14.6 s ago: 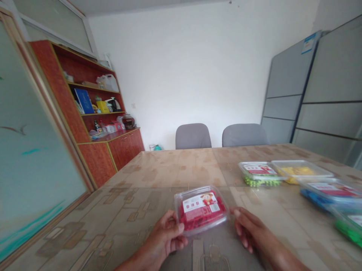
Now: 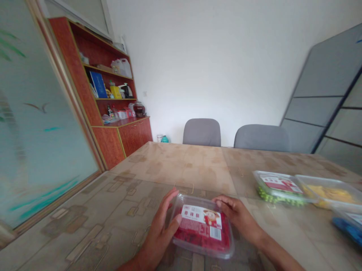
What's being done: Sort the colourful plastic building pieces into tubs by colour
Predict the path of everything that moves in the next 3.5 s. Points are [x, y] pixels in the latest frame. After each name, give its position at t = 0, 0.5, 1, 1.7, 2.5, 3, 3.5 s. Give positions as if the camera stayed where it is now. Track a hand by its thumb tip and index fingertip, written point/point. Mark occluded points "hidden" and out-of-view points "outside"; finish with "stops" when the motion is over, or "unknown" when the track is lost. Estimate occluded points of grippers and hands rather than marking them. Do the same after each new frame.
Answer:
clear plastic tub: [201, 230] [201, 233] [204, 233] [204, 234] [204, 233] [206, 236] [206, 238]
clear lid with red and white label: [201, 221] [200, 225] [203, 224] [204, 224] [204, 225] [206, 228] [206, 229]
bunch of red building pieces: [201, 233] [201, 236] [206, 238] [206, 239] [204, 238] [207, 242] [206, 242]
left hand: [177, 214]/[176, 195] [185, 234]/[182, 200] [198, 265]/[202, 232] [199, 268]/[201, 234] [190, 255]/[194, 239] [195, 267]/[195, 250] [183, 228]/[184, 199]
right hand: [215, 201]/[212, 209] [218, 199]/[213, 204] [217, 209]/[209, 202] [221, 268]/[214, 214] [257, 248]/[240, 224] [222, 265]/[213, 230] [229, 224]/[221, 209]

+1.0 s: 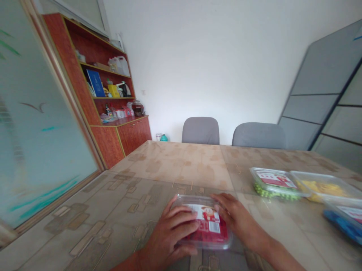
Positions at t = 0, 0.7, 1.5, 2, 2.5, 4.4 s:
clear plastic tub: [203, 227] [203, 228] [202, 227] [204, 229] [204, 231] [225, 269]
clear lid with red and white label: [202, 218] [203, 219] [203, 219] [204, 221] [205, 223] [230, 266]
bunch of red building pieces: [204, 231] [205, 232] [203, 231] [205, 234] [204, 234] outside
left hand: [197, 256]/[200, 226] [197, 258]/[200, 228] [189, 247]/[193, 232] [194, 257]/[194, 242] [183, 222]/[183, 195] outside/[216, 222]
right hand: [215, 204]/[208, 198] [219, 259]/[212, 209] [252, 239]/[237, 217] [220, 255]/[211, 223] [227, 218]/[220, 204] [208, 219]/[208, 226]

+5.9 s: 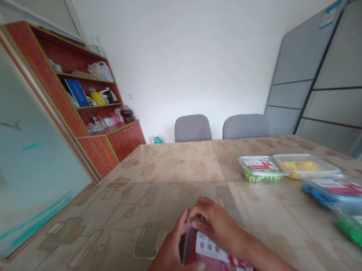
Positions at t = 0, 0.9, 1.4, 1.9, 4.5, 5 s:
clear plastic tub: [214, 254] [220, 256] [215, 252] [220, 253] [205, 228] [194, 227]
clear lid with red and white label: [217, 252] [224, 257] [219, 250] [223, 253] hidden [70, 233]
bunch of red building pieces: [213, 258] [217, 260] [213, 255] [219, 257] [204, 230] [194, 228]
left hand: [200, 268]/[188, 208] [197, 251]/[197, 219] [198, 266]/[186, 207] [199, 250]/[188, 206] unknown
right hand: [194, 220]/[191, 225] [202, 217]/[200, 227] [203, 206]/[206, 210] [204, 214]/[203, 217] [214, 210]/[219, 222] [204, 200]/[204, 207]

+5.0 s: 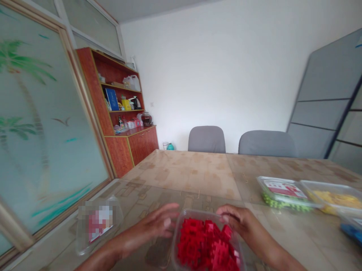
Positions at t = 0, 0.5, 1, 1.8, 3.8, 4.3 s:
clear plastic tub: [207, 244] [175, 201] [152, 187] [157, 191] [146, 170] [146, 170]
bunch of red building pieces: [207, 245] [175, 200] [159, 195] [167, 198] stops
left hand: [169, 216]/[179, 206] [160, 200]/[162, 186] [146, 201]/[149, 181] [149, 206]/[155, 184] unknown
right hand: [220, 216]/[220, 224] [225, 209]/[220, 213] [221, 221]/[216, 227] [221, 221]/[217, 229] unknown

